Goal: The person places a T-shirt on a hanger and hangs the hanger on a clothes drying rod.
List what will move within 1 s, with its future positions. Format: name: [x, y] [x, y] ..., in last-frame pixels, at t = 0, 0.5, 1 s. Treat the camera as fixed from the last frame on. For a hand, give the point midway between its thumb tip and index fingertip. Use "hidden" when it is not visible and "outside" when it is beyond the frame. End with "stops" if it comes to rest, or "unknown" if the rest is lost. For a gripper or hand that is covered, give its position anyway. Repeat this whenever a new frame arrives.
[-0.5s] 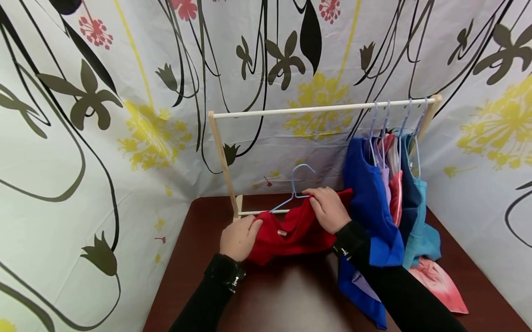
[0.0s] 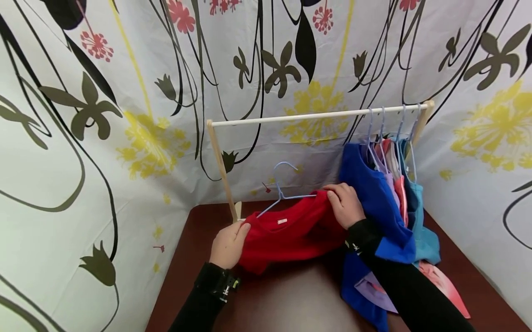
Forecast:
red T-shirt: [289, 237] [293, 232] [312, 220]
light blue hanger: [281, 196] [281, 190] [310, 162]
left hand: [252, 228] [258, 227] [297, 213]
right hand: [329, 190] [347, 185] [342, 194]

